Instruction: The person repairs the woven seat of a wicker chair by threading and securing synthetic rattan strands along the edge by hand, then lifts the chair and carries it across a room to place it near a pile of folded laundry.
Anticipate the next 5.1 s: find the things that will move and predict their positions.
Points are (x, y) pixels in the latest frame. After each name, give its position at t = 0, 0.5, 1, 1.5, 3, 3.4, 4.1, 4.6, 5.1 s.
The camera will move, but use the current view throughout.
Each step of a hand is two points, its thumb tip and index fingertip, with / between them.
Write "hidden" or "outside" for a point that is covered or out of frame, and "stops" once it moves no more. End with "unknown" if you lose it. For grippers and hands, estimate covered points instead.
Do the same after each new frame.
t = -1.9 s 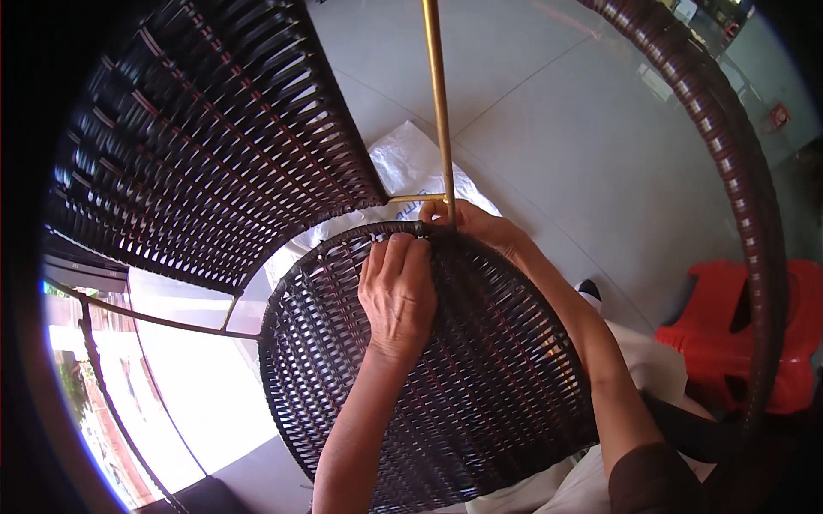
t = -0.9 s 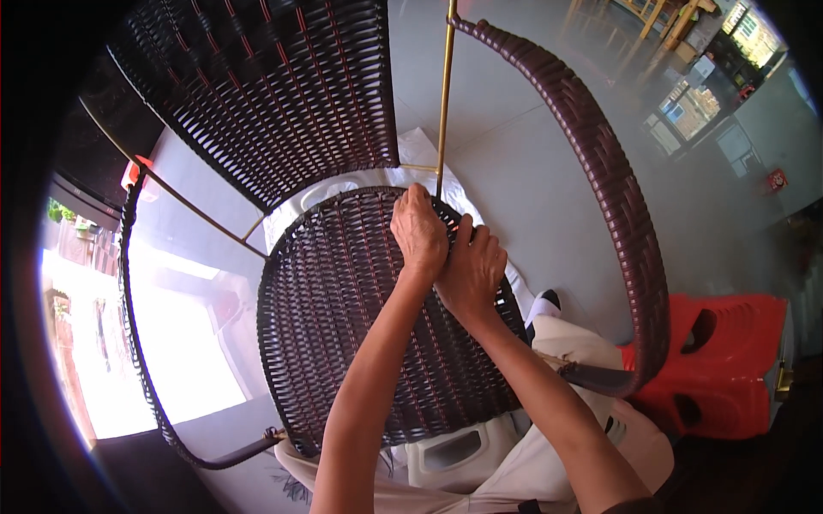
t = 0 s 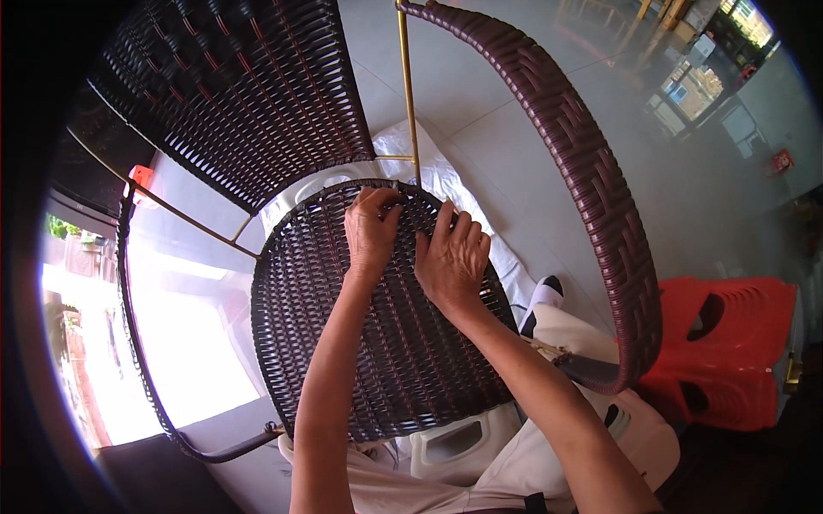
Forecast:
left hand: (395, 208)/(396, 196) (397, 197)/(398, 194) (396, 208)/(400, 199) (402, 195)/(408, 197) (405, 198)/(401, 200) (403, 199)/(401, 208) (403, 189)/(401, 193) stops

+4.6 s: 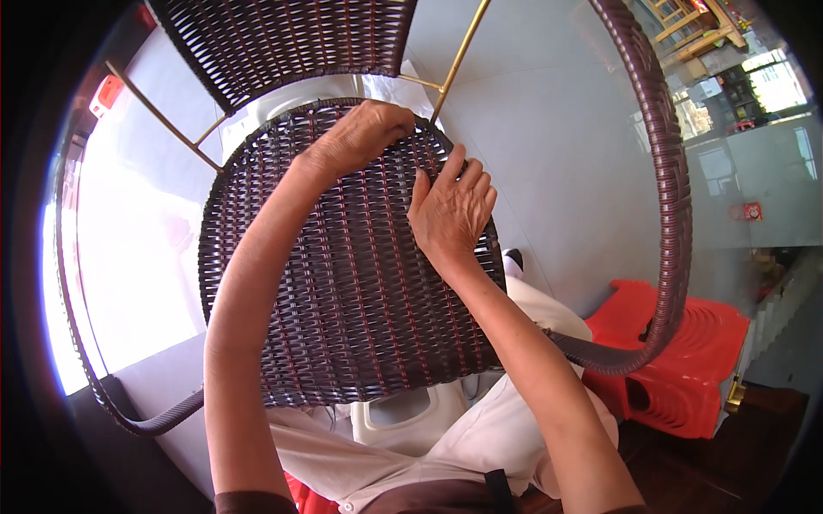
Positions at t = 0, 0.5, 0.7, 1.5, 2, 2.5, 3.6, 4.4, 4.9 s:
left hand: (406, 130)/(408, 128) (403, 126)/(404, 127) (399, 124)/(401, 128) (398, 125)/(408, 121) (408, 130)/(410, 125) (401, 127)/(410, 122) (404, 125)/(409, 107) (404, 136)/(409, 112) (410, 145)/(401, 127)

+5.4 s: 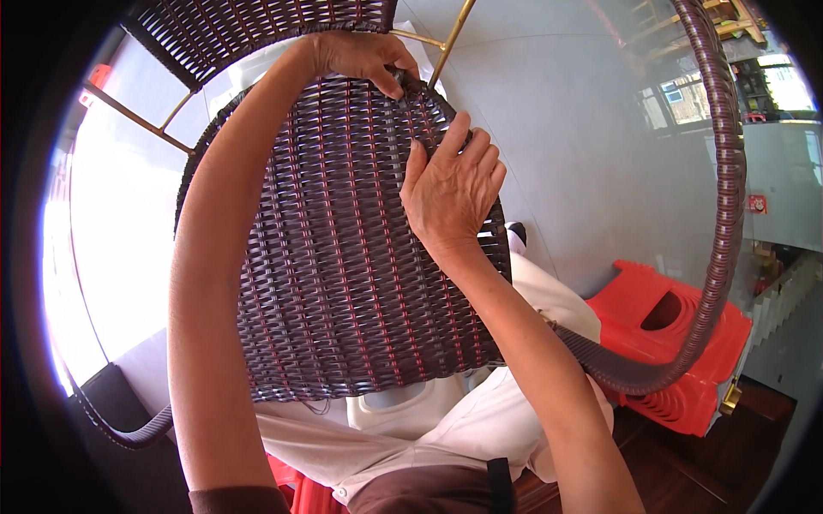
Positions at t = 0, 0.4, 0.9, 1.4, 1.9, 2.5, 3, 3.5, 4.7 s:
left hand: (402, 105)/(412, 87) (399, 108)/(412, 94) (401, 111)/(408, 92) (396, 107)/(407, 91) (402, 107)/(409, 76) (400, 110)/(402, 73) (393, 109)/(412, 79) (398, 110)/(417, 92) (402, 112)/(412, 86)

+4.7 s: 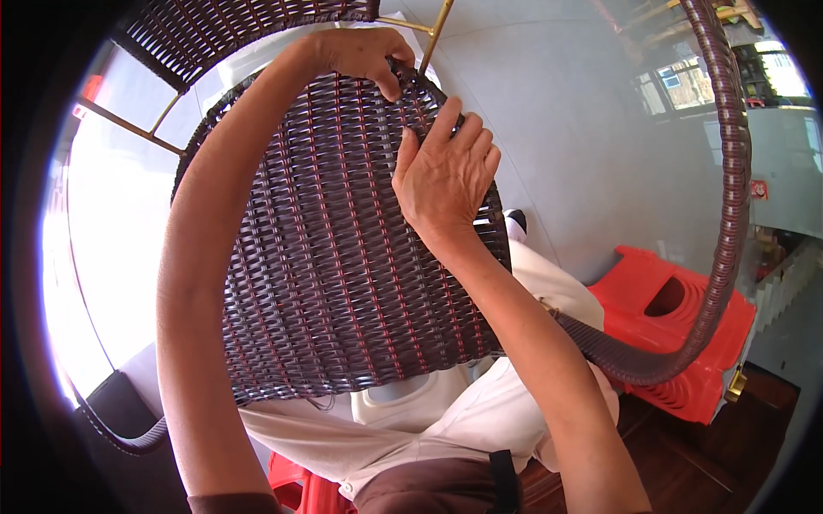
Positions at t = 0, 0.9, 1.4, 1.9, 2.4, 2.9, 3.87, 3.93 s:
dark wicker chair with gold frame: (337, 206) (339, 208) (337, 206) (336, 209) (324, 217) (305, 228) (275, 352) (276, 354)
left hand: (393, 101)/(404, 75) (398, 101)/(404, 70) (398, 91)/(392, 65) (384, 91)/(375, 70) (384, 122)/(359, 60) (256, 425)/(241, 413) (96, 362)/(105, 355) (95, 362)/(104, 355)
right hand: (413, 135)/(461, 104) (411, 137)/(461, 104) (414, 134)/(461, 102) (411, 134)/(460, 101) (411, 134)/(458, 104) (484, 325)/(488, 296) (667, 215)/(702, 208) (670, 213)/(701, 205)

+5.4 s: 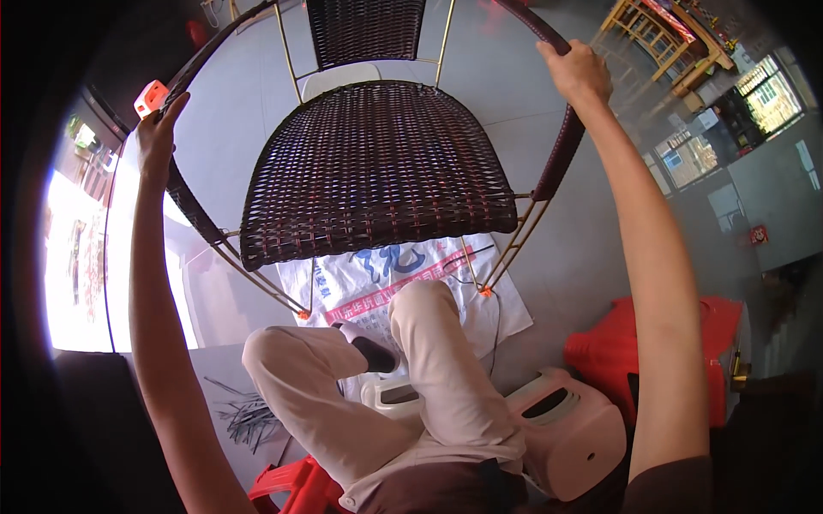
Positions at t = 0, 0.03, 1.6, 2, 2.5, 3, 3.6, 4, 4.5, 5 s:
dark wicker chair with gold frame: (378, 152) (381, 152) (380, 125) stops
right hand: (545, 49)/(567, 57) (544, 48)/(566, 57) outside/(503, 511) outside outside outside (499, 481)/(512, 479) (598, 119)/(613, 106) (539, 21)/(546, 29) (533, 40)/(544, 42)

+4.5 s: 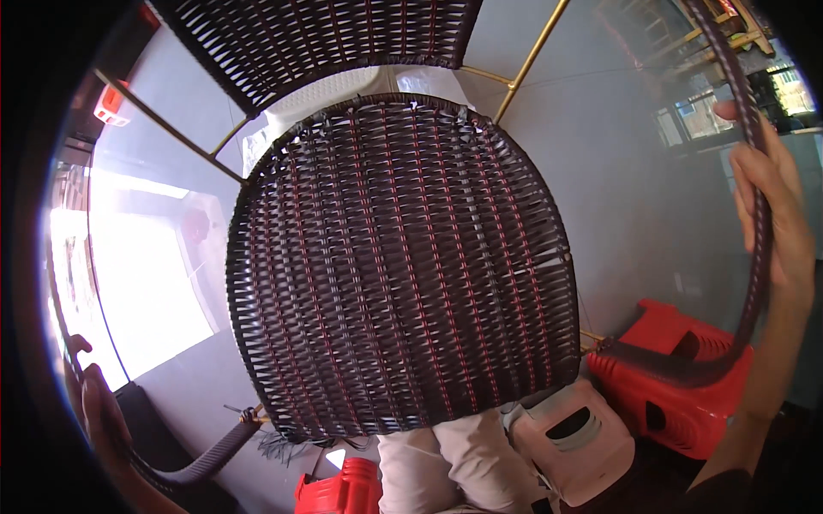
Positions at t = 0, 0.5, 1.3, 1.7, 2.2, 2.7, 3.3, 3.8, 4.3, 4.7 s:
dark wicker chair with gold frame: (399, 244) (391, 223) (392, 217) (375, 219) (812, 195) (803, 197) (761, 126) (744, 89) (741, 62) (725, 37)
left hand: (91, 372)/(86, 353) (126, 393)/(115, 367) (202, 354)/(196, 349) unknown
right hand: (737, 139)/(717, 113) (711, 175)/(708, 146) (615, 217)/(631, 198) (804, 238)/(822, 239) unknown

